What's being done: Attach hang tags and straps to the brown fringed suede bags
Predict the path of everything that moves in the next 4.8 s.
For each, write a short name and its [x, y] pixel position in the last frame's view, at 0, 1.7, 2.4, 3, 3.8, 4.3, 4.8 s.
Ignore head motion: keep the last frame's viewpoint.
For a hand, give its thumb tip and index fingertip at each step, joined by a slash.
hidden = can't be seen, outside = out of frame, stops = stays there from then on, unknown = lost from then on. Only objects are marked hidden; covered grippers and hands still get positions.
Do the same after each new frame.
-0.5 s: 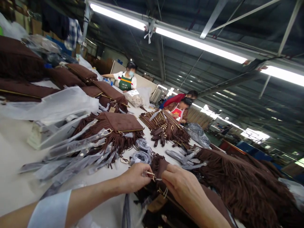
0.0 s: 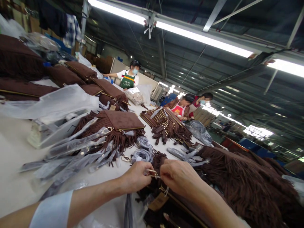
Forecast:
brown fringed suede bag: [195, 195] [195, 196] [196, 195] [198, 198] [201, 195] stops
kraft hang tag with string: [158, 202] [158, 208] [157, 211] [158, 213] [176, 190] [173, 195] [173, 198]
plastic-wrapped bag strap: [128, 208] [125, 205] [126, 207] [128, 209] [139, 195] stops
left hand: [147, 179]/[154, 178] [153, 187]/[153, 184] [155, 188]/[155, 192] [157, 190]/[155, 195] [162, 148]/[164, 150] [163, 163]/[160, 163] [160, 171]/[156, 170]
right hand: [164, 174]/[165, 180] [161, 180]/[159, 183] [160, 181]/[160, 185] [160, 182]/[160, 186] [160, 166]/[161, 171] [161, 167]/[162, 175] [161, 170]/[163, 178]

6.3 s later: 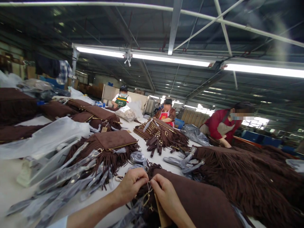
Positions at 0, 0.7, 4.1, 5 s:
brown fringed suede bag: [192, 199] [192, 199] [183, 201] [195, 210]
kraft hang tag with string: [162, 213] [169, 206] hidden hidden
left hand: [148, 180]/[147, 186] [142, 171]/[141, 169] [133, 188]/[147, 186] [156, 185]/[150, 189]
right hand: [152, 179]/[154, 189] [151, 182]/[154, 185] outside/[219, 226] [248, 213]/[247, 220]

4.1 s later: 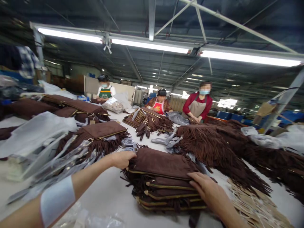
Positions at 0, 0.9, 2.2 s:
brown fringed suede bag: [162, 165] [169, 166] [169, 168]
left hand: [124, 165]/[135, 161] [140, 156]/[136, 160] [150, 155]/[152, 159]
right hand: [191, 179]/[187, 175] [201, 161]/[202, 165] [203, 210]/[199, 214]

